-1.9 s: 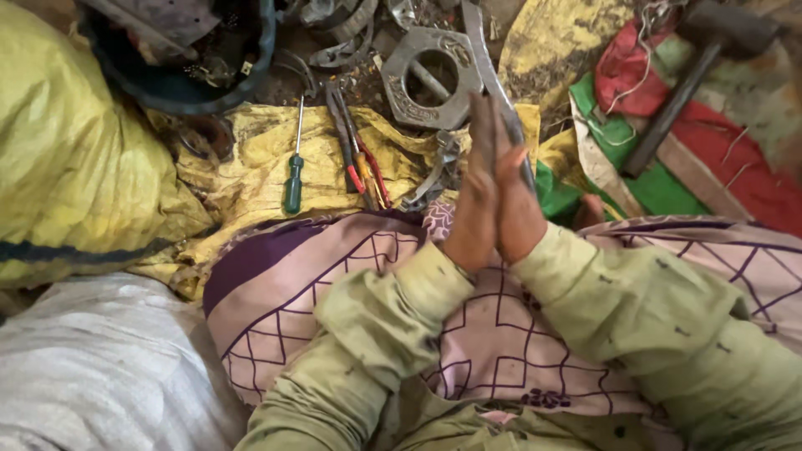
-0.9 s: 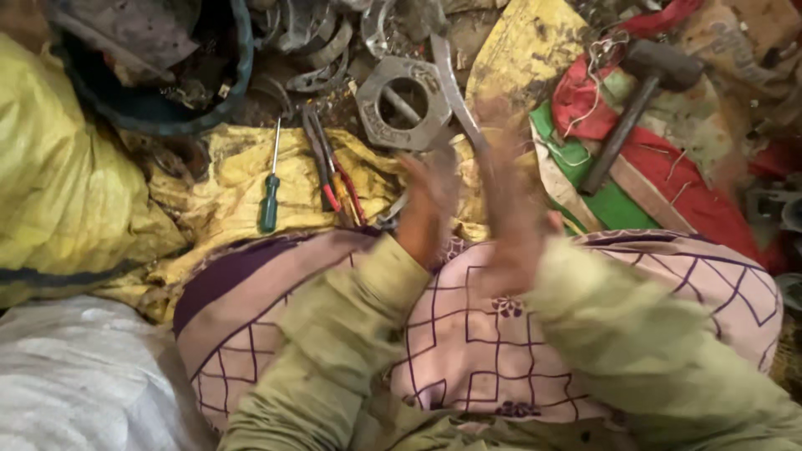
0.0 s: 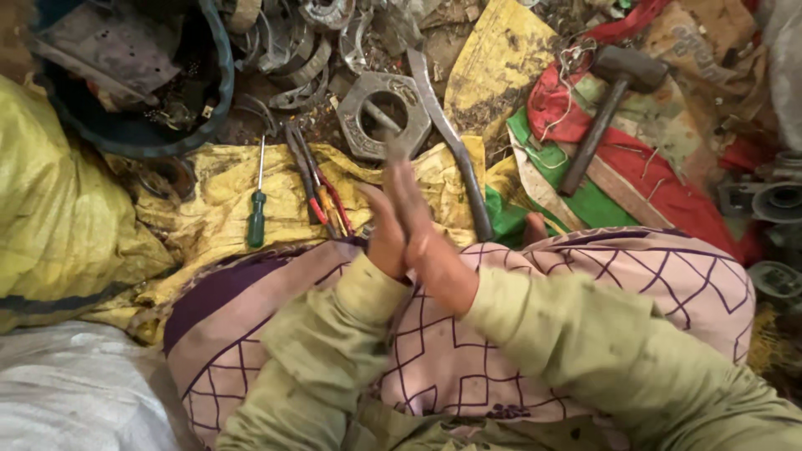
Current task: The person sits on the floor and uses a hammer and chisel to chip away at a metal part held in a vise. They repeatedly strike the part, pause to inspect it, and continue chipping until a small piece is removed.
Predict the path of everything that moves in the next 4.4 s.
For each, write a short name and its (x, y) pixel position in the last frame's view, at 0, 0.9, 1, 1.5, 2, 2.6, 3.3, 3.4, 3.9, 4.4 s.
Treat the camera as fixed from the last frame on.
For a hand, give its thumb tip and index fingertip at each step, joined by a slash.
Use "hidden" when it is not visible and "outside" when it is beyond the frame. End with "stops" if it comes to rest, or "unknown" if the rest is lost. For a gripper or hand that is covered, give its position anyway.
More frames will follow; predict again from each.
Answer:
curved metal brake shoe: (394, 190) (401, 181) (403, 181) (412, 155) (408, 166) (397, 141) (398, 171) (398, 172) (402, 184) (419, 182)
left hand: (382, 202)/(420, 145) (409, 186)/(394, 159) (414, 192)/(403, 168) (378, 155)/(359, 129) (370, 151)/(375, 141) (348, 147)/(357, 131) (342, 146)/(355, 146) (345, 146)/(357, 145) (365, 151)/(381, 149) (379, 154)/(397, 152)
right hand: (393, 191)/(410, 131) (509, 110)/(476, 105) (513, 107)/(476, 104) (455, 129)/(425, 159) (433, 158)/(407, 192) (452, 145)/(435, 124) (430, 171)/(413, 144) (430, 172)/(415, 144) (414, 195)/(410, 161) (431, 166)/(428, 148)

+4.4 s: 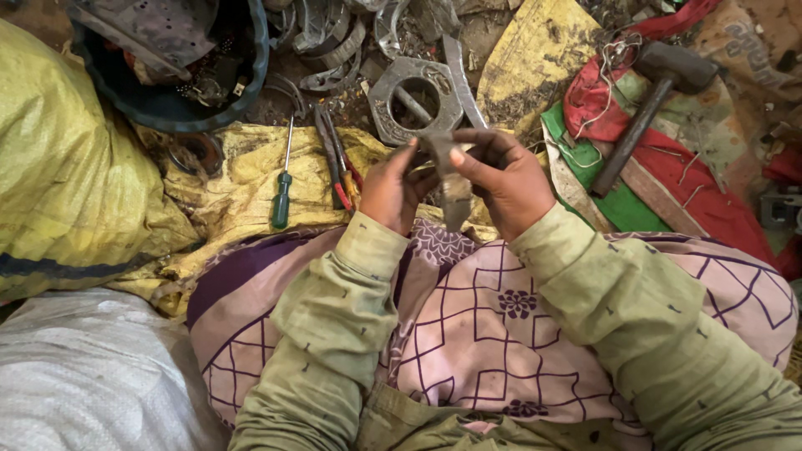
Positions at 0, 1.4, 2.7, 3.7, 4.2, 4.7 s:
curved metal brake shoe: (449, 173) (425, 157) (393, 130) stops
long machete-like steel blade: (471, 110) (480, 126) (462, 69) (377, 67) (334, 65) (402, 55)
left hand: (408, 142)/(427, 141) (439, 172)/(427, 145) (380, 149)/(373, 142) (384, 149)/(376, 145) (382, 153)/(374, 151) (379, 154)/(373, 149)
right hand: (463, 157)/(460, 138) (488, 141)/(499, 110) (476, 154)/(482, 143) (458, 172)/(477, 181) (456, 174)/(487, 176) (474, 171)/(494, 179)

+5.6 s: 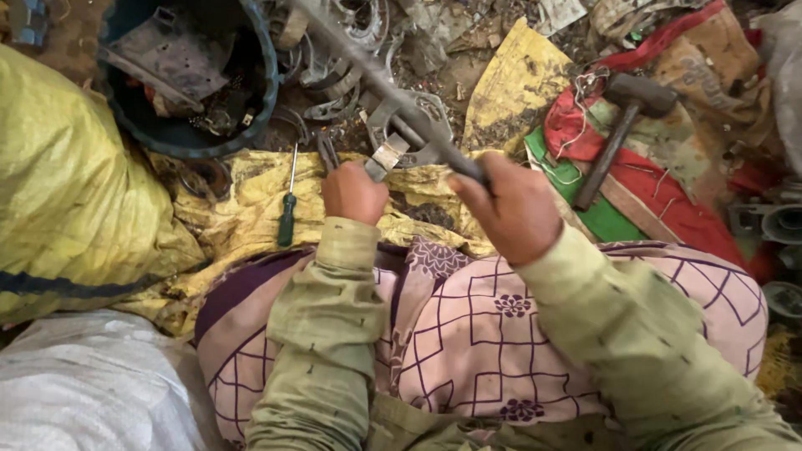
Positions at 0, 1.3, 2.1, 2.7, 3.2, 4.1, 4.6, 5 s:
long machete-like steel blade: (391, 95) (364, 117) (382, 131) (388, 104) (418, 90) (370, 121) (392, 96) (390, 89)
right hand: (462, 190)/(488, 195) (431, 187)/(464, 190) (432, 185)/(465, 194) (451, 175)/(481, 187) (470, 167)/(484, 175) (442, 179)/(474, 191) (466, 176)/(486, 190) (449, 165)/(478, 187)

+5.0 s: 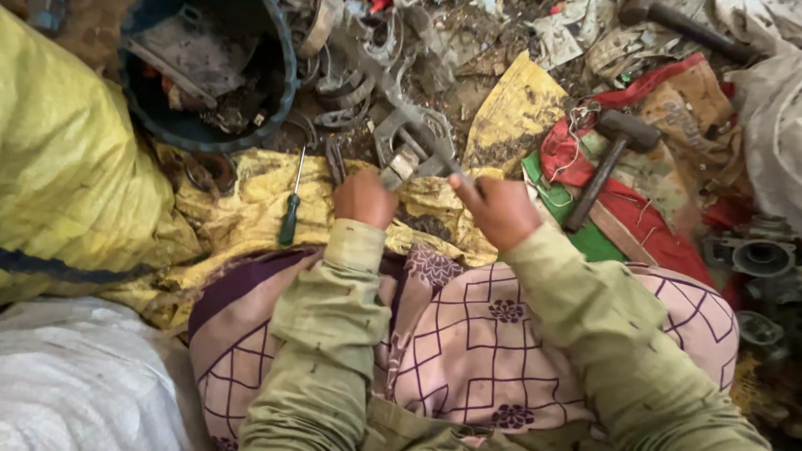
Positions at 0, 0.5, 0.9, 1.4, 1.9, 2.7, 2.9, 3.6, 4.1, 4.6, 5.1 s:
long machete-like steel blade: (401, 106) (398, 109) (389, 124) (378, 114) (447, 105) (385, 133) (436, 97) (390, 117) (400, 133) (396, 136) (374, 136)
right hand: (451, 182)/(477, 205) (456, 191)/(480, 205) (446, 191)/(472, 204) (449, 189)/(474, 200) (473, 169)/(491, 197) (432, 193)/(456, 211) (469, 188)/(479, 200) (448, 205)/(472, 208) (445, 198)/(463, 197) (437, 195)/(457, 204) (429, 194)/(457, 205)

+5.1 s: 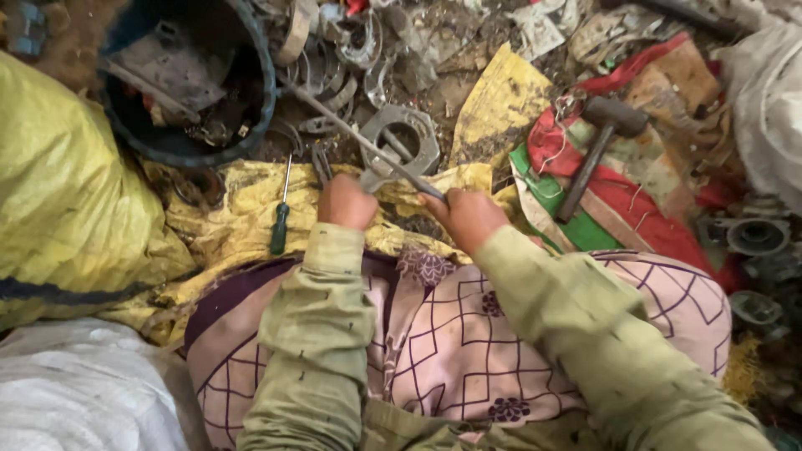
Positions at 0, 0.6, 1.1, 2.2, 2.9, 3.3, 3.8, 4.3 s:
long machete-like steel blade: (361, 139) (367, 132) (377, 129) (342, 105) (336, 122) (465, 83) (505, 84) (483, 105)
left hand: (368, 194)/(365, 187) (362, 194)/(361, 191) (366, 196)/(363, 192) (362, 193)/(361, 188) (356, 193)/(352, 194) stops
right hand: (419, 193)/(449, 202) (418, 187)/(449, 200) (426, 183)/(457, 197) (447, 203)/(470, 211) (427, 195)/(449, 200) (461, 189)/(465, 194) (461, 193)/(468, 196) (458, 192)/(469, 181)

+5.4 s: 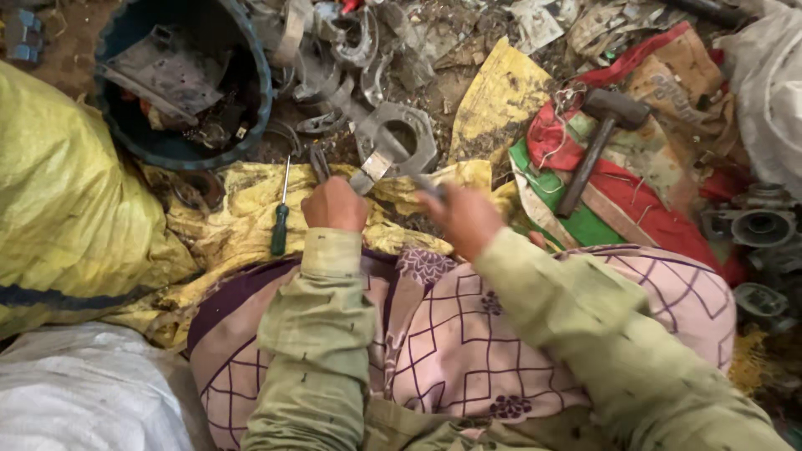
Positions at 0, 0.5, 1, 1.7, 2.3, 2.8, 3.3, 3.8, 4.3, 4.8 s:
curved metal brake shoe: (370, 172) (375, 169) (381, 163) (381, 161) (378, 170) (384, 166) stops
long machete-like steel blade: (363, 123) (373, 131) (398, 92) (448, 79) (374, 139) (387, 135) (383, 129) stops
left hand: (356, 196)/(349, 197) (376, 190)/(360, 186) (368, 185)/(361, 185) (367, 187)/(360, 188) (373, 188)/(365, 188) stops
right hand: (418, 197)/(439, 203) (417, 194)/(446, 213) (432, 180)/(454, 186) (448, 185)/(461, 179) (422, 191)/(450, 196) (426, 187)/(447, 193) (423, 191)/(450, 193) (427, 193)/(453, 204) (429, 186)/(449, 190) (425, 188)/(452, 200)

